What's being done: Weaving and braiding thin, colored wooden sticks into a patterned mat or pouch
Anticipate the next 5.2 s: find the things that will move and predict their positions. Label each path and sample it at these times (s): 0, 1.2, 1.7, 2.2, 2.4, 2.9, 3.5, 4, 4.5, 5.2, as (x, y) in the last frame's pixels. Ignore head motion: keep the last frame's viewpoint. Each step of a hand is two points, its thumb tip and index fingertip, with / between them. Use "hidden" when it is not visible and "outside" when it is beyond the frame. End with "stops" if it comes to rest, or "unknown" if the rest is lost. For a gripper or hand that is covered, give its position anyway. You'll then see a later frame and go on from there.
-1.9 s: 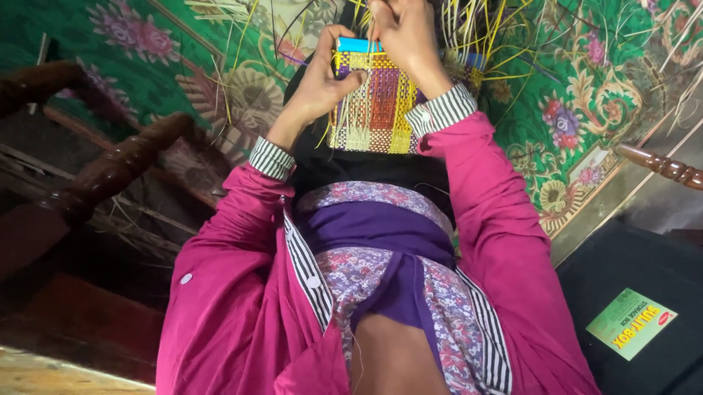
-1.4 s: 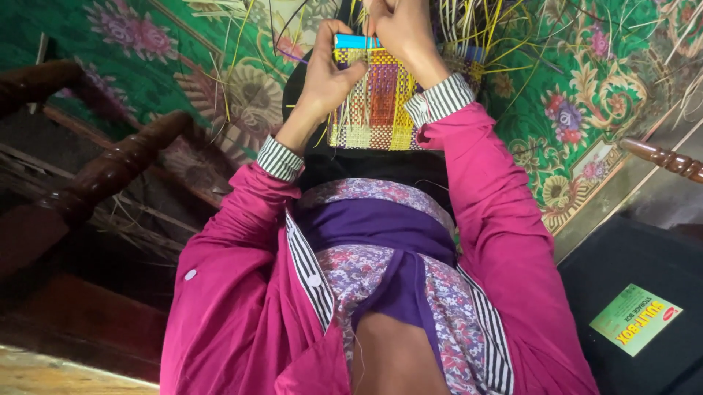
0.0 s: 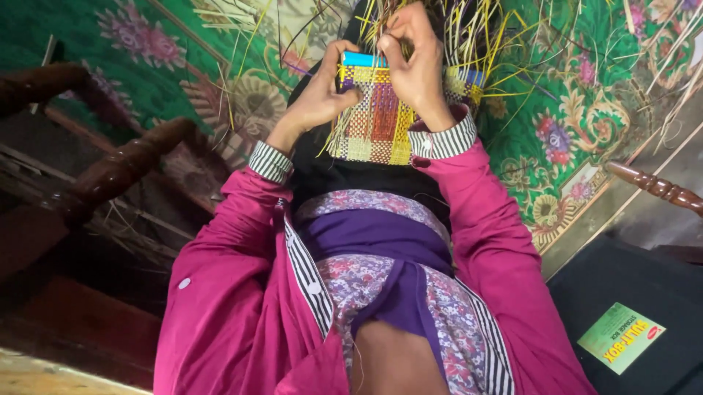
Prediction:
multicolored woven pouch on a blue form: (403, 112) (406, 114) (408, 112) (409, 115) (409, 115) (410, 115) (408, 117) (414, 130) (414, 129) (408, 124)
left hand: (358, 93)/(358, 55) (359, 94)/(358, 56) (369, 87)/(360, 56) (366, 95)/(360, 57) (362, 101)/(360, 58) (378, 40)/(373, 48) (381, 30)/(376, 23) (388, 26)/(385, 30) (388, 30)/(387, 31) (379, 52)/(374, 43)
right hand: (385, 36)/(391, 28) (378, 40)/(380, 38) (383, 25)/(377, 31) (379, 36)/(381, 45) (368, 62)/(367, 53) (393, 58)/(387, 60) (390, 16)/(385, 13) (398, 26)/(397, 15) (384, 35)/(386, 22) (390, 38)/(389, 40)

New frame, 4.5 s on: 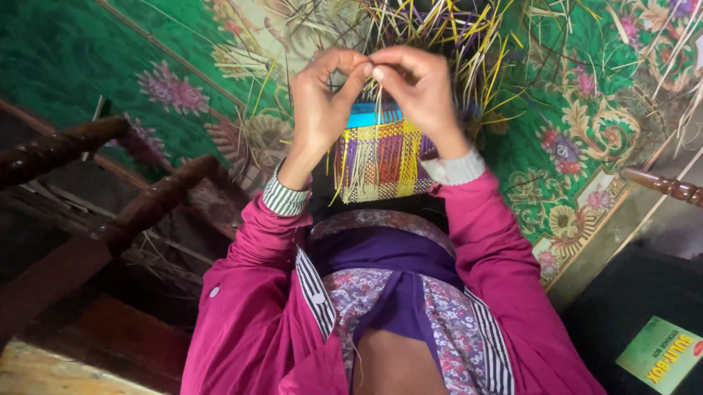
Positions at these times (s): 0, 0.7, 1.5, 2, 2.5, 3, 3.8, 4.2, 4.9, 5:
multicolored woven pouch on a blue form: (403, 147) (399, 144) (398, 144) (398, 143) (399, 144) (402, 147) (415, 145) stops
left hand: (369, 66)/(369, 66) (366, 84)/(362, 77) (374, 107)/(376, 106) (374, 107)/(376, 103) (372, 107)/(376, 99) (369, 113)/(370, 112) (377, 136)/(379, 105) (380, 128)/(380, 96) (377, 128)/(384, 103) (378, 128)/(383, 104)
right hand: (369, 70)/(369, 59) (376, 71)/(375, 73) (372, 89)/(367, 94) (372, 89)/(365, 95) (375, 91)/(366, 73) (363, 152)/(381, 162) (380, 173)/(390, 186) (377, 197)/(384, 205) (383, 194)/(379, 168) (385, 200)/(379, 172)

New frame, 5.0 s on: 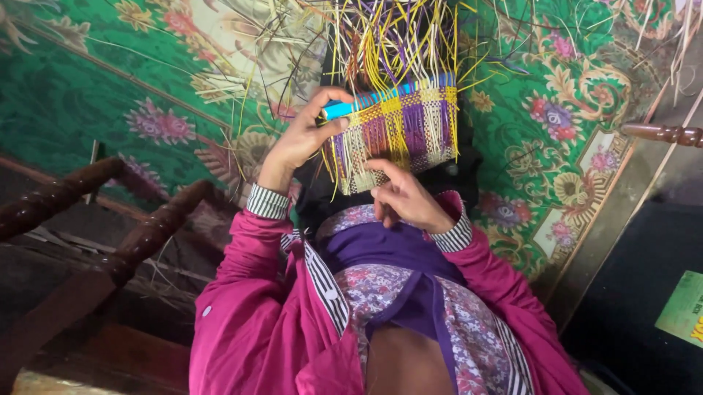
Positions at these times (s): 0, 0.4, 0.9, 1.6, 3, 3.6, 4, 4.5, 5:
left hand: (351, 123)/(352, 99) (352, 117)/(350, 96) (349, 114)/(347, 93) (356, 104)/(352, 100) (344, 113)/(342, 99) (347, 120)/(339, 100) stops
right hand: (372, 192)/(362, 166) (380, 204)/(361, 179) (381, 206)/(361, 184) (373, 190)/(364, 173) (355, 91)/(351, 95) (355, 103)/(352, 108) (348, 80)/(347, 82) (353, 83)/(355, 97) (343, 83)/(340, 79)

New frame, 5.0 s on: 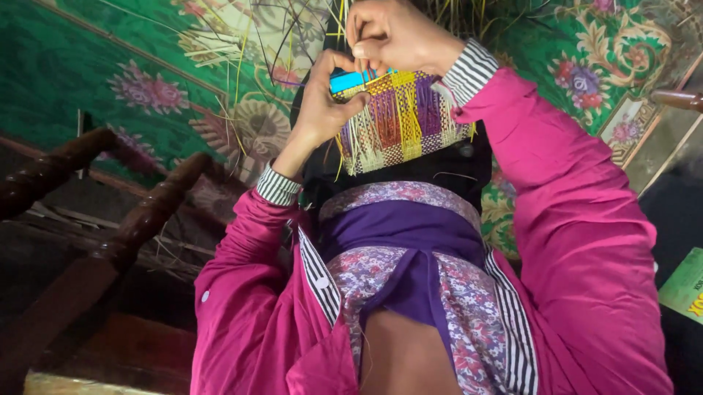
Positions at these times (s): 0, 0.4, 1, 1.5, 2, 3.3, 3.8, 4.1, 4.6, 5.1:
left hand: (365, 94)/(352, 73) (366, 93)/(353, 74) (368, 95)/(356, 72) (362, 103)/(355, 76) (374, 110)/(352, 75) (367, 106)/(351, 75) (371, 101)/(354, 75) (369, 99)/(357, 72) (374, 98)/(359, 75) (372, 111)/(357, 73)
right hand: (356, 53)/(353, 49) (350, 36)/(342, 41) (366, 32)/(359, 42) (366, 36)/(360, 46) (363, 54)/(357, 62) (378, 52)/(361, 63) (359, 45)/(354, 59) (357, 32)/(358, 47) (359, 34)/(363, 52) (371, 38)/(364, 51)

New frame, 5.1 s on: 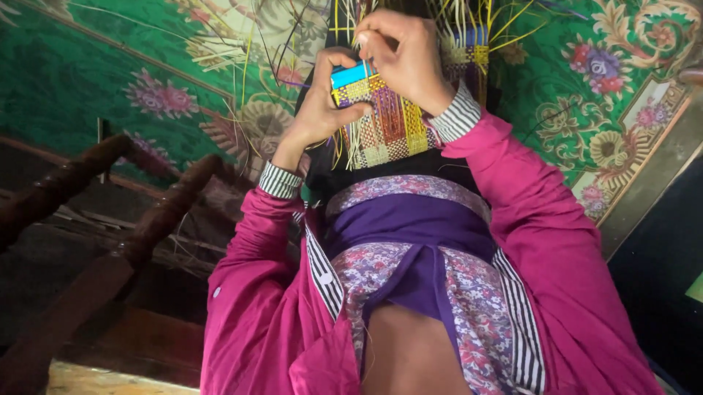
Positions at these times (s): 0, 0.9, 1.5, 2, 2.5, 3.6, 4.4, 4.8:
right hand: (364, 30)/(358, 43) (384, 43)/(376, 41) (382, 80)/(370, 81) (361, 50)/(355, 61) (377, 43)/(367, 48) (377, 50)/(361, 67) (351, 31)/(349, 39) (353, 45)/(344, 39)

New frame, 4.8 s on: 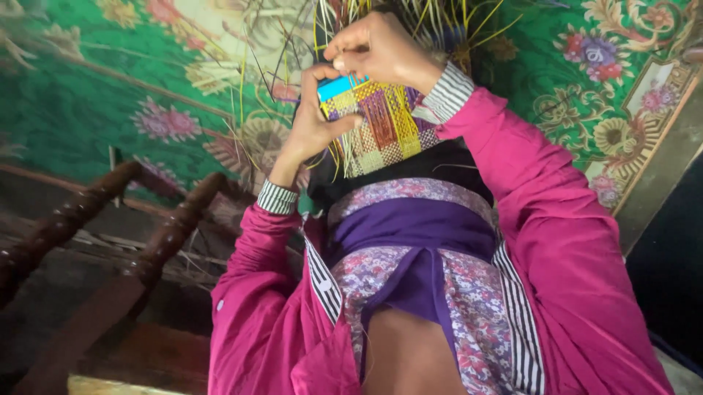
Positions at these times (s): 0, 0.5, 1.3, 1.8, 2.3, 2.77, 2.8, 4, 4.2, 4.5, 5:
left hand: (362, 115)/(337, 75) (340, 81)/(352, 71) (337, 66)/(334, 66) (337, 37)/(337, 34) (333, 25)/(340, 11) (308, 13)/outside (310, 14)/outside outside (299, 1)/outside (302, 9)/outside (321, 14)/(321, 14)
right hand: (335, 60)/(325, 55) (350, 68)/(343, 58) (369, 81)/(358, 79) (361, 68)/(354, 58) (355, 57)/(359, 58) (340, 76)/(347, 69) (340, 77)/(346, 69) (353, 80)/(351, 71) (353, 79)/(349, 70) (349, 78)/(349, 71) (329, 13)/(332, 13)

